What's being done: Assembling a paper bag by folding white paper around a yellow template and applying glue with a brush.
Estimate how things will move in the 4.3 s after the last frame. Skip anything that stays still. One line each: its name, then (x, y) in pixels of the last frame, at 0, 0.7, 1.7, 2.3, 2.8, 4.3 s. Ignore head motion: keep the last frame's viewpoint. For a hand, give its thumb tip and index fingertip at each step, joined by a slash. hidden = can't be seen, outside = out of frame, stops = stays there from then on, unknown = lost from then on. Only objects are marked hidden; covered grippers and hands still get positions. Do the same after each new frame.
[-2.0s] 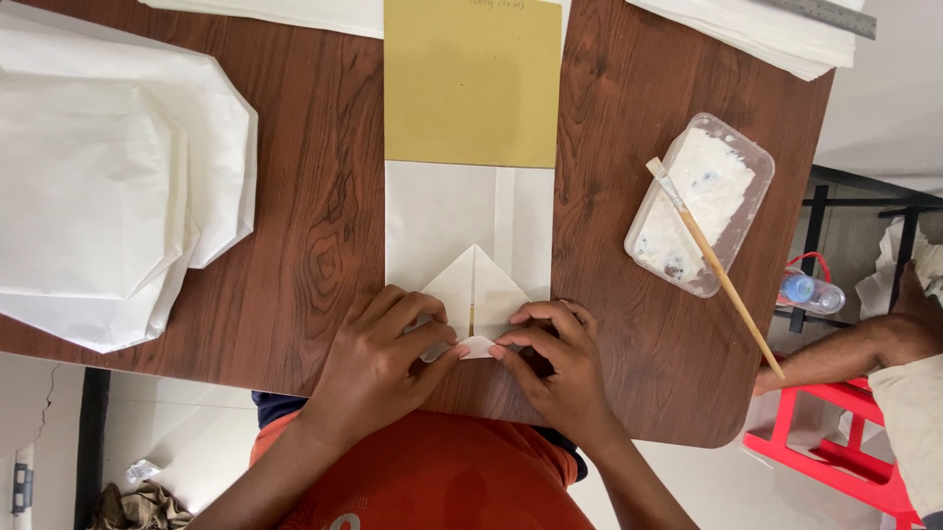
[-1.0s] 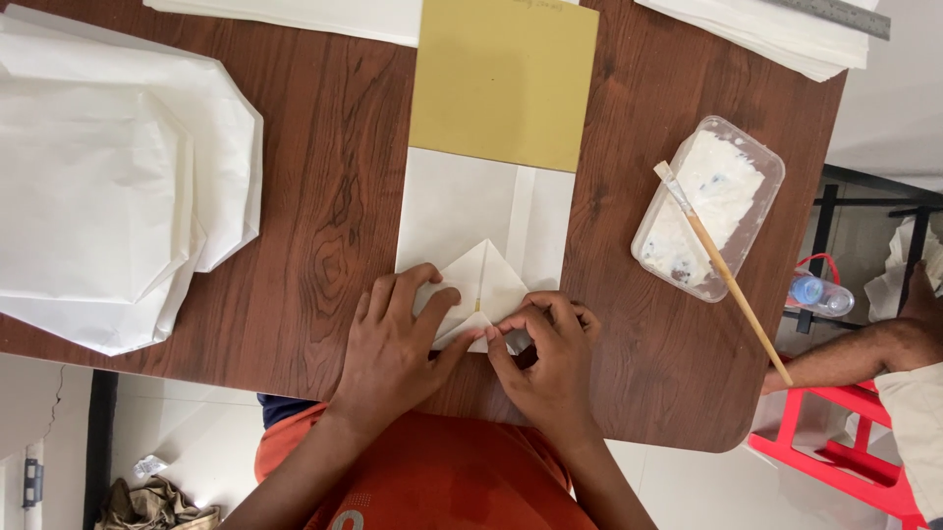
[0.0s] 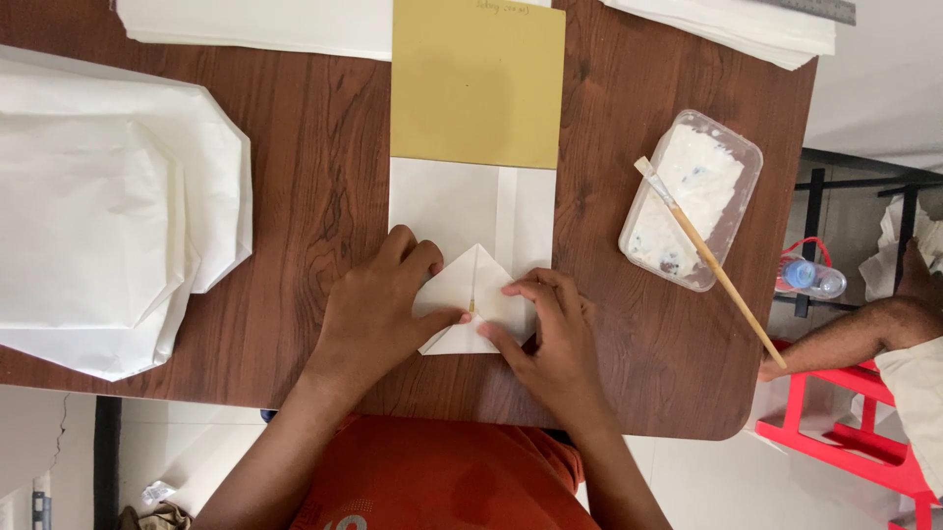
white paper bag: (473, 255) (471, 252) (469, 256) (467, 256) (468, 277) (490, 260)
wooden glue brush: (710, 262) (710, 262) (710, 262) (710, 262) (710, 262) (810, 335)
left hand: (462, 321)/(433, 279) (441, 351)/(435, 279) (433, 331)/(431, 282) (434, 333)/(432, 281) (439, 284)/(432, 278) (487, 245)/(483, 238)
right hand: (478, 324)/(510, 290) (473, 319)/(512, 272) (476, 328)/(512, 260) (491, 322)/(509, 287) (479, 406)/(486, 392) (824, 354)/(795, 328)

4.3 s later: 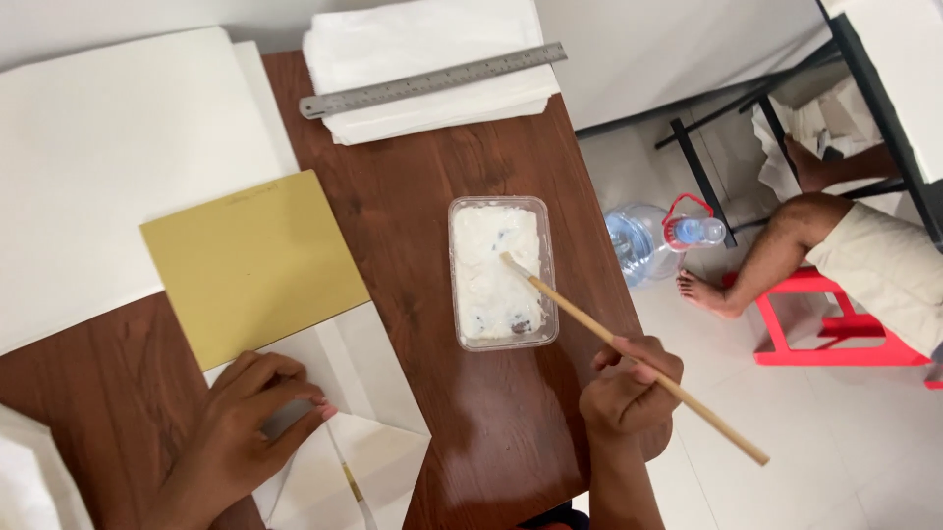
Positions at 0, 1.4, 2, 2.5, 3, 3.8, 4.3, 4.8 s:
white paper bag: (336, 420) (323, 433) stops
wooden glue brush: (634, 358) (642, 333) (550, 448) (393, 526) outside (444, 489) (454, 494) (462, 498)
left hand: (326, 408)/(321, 402) (325, 402)/(313, 403) (321, 407)/(305, 414) stops
right hand: (652, 370)/(629, 347) (699, 341)/(658, 333) (578, 446)/(603, 461) outside outside outside/(486, 497) (520, 527)/(492, 498) (521, 507)/(492, 491)

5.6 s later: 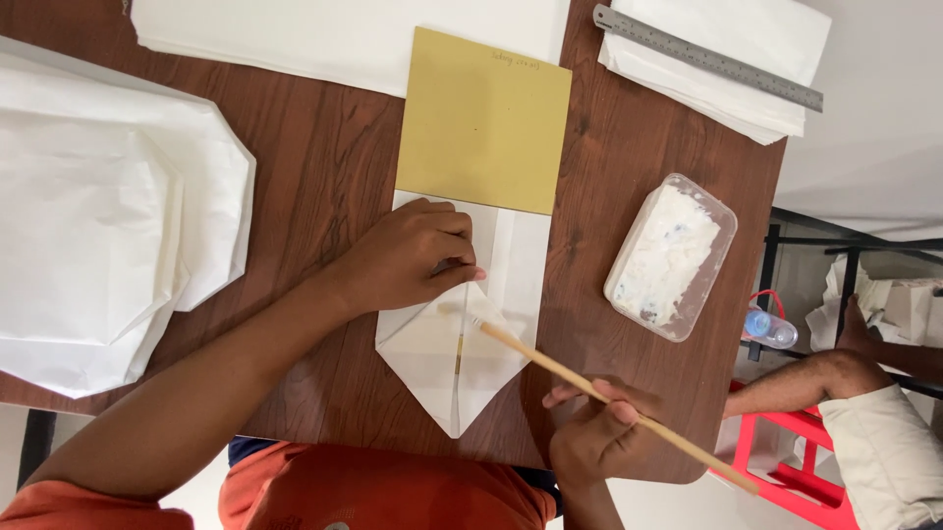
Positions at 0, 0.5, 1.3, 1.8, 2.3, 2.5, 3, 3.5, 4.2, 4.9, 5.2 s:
wooden glue brush: (607, 400) (603, 426) (621, 445) (609, 386) (610, 415) (611, 409) (633, 424) (660, 392) (626, 373) (608, 386) (673, 385)
right hand: (627, 414)/(605, 395) (640, 465)/(609, 431) (660, 483)/(628, 448) (638, 403)/(610, 382) (650, 458)/(626, 429) (641, 448)/(606, 409) (657, 450)/(623, 418) (701, 405)/(661, 384) (673, 389)/(635, 365) (650, 399)/(613, 377) (709, 410)/(678, 378)

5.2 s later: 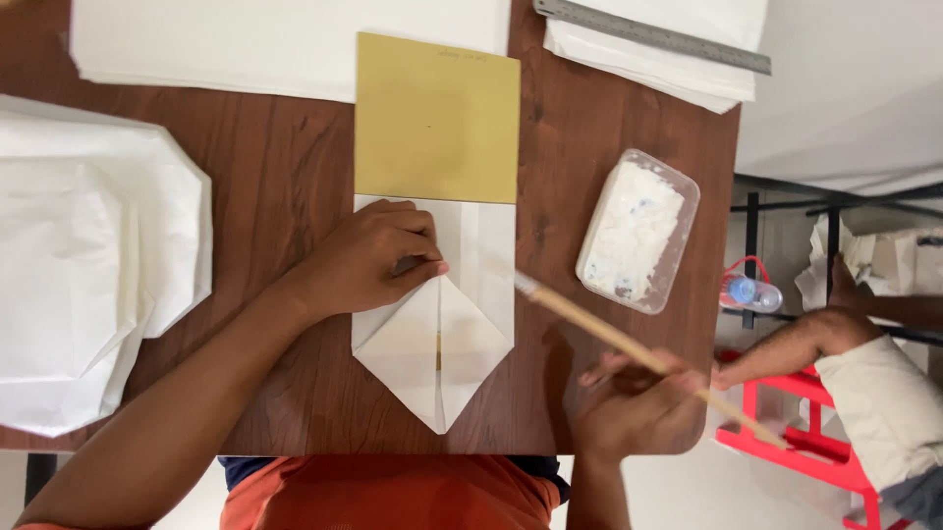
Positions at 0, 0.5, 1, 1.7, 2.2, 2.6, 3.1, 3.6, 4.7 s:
wooden glue brush: (641, 356) (654, 289) (637, 265) (634, 278) stops
left hand: (446, 266)/(423, 279) (425, 299)/(411, 303) (392, 315)/(386, 320) (394, 319)/(388, 322) (393, 320)/(403, 323) (401, 324)/(403, 326) (437, 335)/(408, 332) (441, 351)/(409, 334) (414, 336)/(407, 338)
right hand: (682, 377)/(652, 350) (693, 308)/(667, 317) (686, 298)/(652, 331) (491, 316)/(484, 302) (491, 313)/(474, 318) (492, 314)/(473, 319) (464, 333)/(480, 318) (477, 315)/(494, 303) (436, 365)/(486, 299)

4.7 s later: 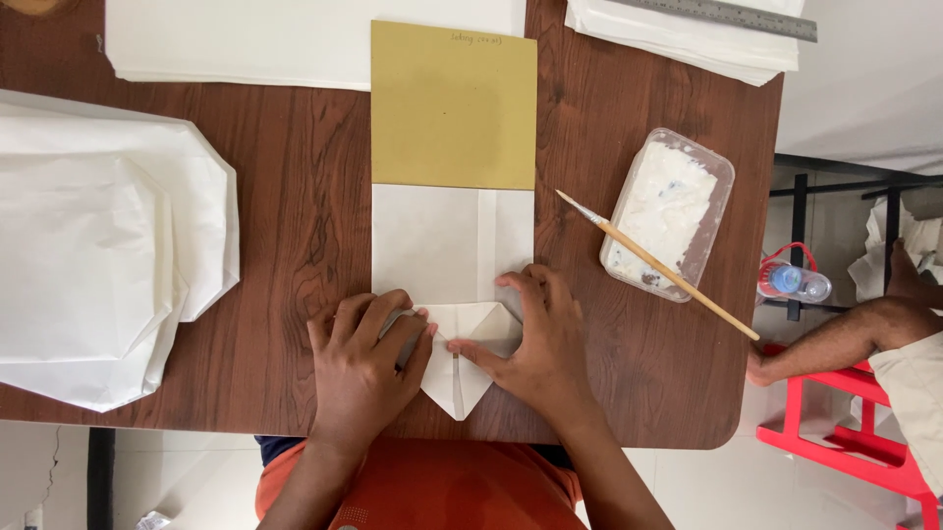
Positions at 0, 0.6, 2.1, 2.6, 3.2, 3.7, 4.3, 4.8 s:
white paper bag: (452, 290) (454, 292) (480, 279) (482, 257) (502, 263) (463, 291) (456, 279) (459, 280)
wooden glue brush: (657, 265) (657, 265) (782, 320) (794, 351) (803, 345) (703, 355) (580, 448) (597, 457)
left hand: (426, 320)/(419, 322) (390, 399)/(416, 385) (583, 298)/(612, 265) (582, 290)/(609, 262) (592, 285)/(608, 266) (474, 304)/(458, 223) (465, 307)/(444, 212) (468, 312)/(444, 214)
right hand: (448, 349)/(499, 283) (485, 405)/(486, 383) (843, 409)/(794, 358) (857, 458)/(799, 413) (910, 425)/(841, 394) (833, 375)/(789, 370) (683, 467)/(670, 472) (702, 477)/(669, 463)

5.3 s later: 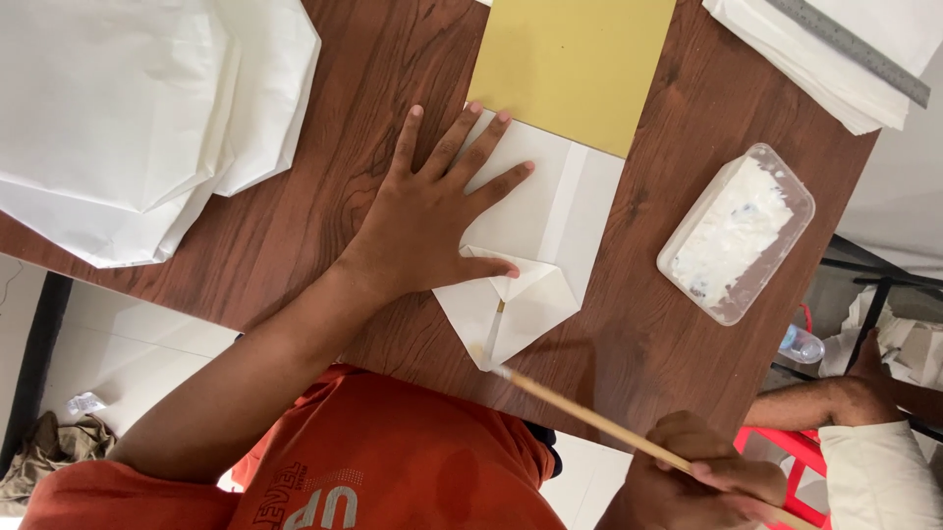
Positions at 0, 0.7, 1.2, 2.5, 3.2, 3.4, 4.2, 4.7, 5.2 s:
wooden glue brush: (644, 445) (642, 433) (622, 442) (661, 433) (648, 438) (652, 424) (653, 464) (632, 420) (653, 446)
right hand: (754, 495)/(707, 471) (776, 496)/(729, 497) (723, 503)/(702, 512) (777, 516)/(723, 467) (760, 501)/(701, 458) (744, 479)/(688, 442) outside/(704, 510) (742, 474)/(683, 444) (767, 516)/(709, 477)

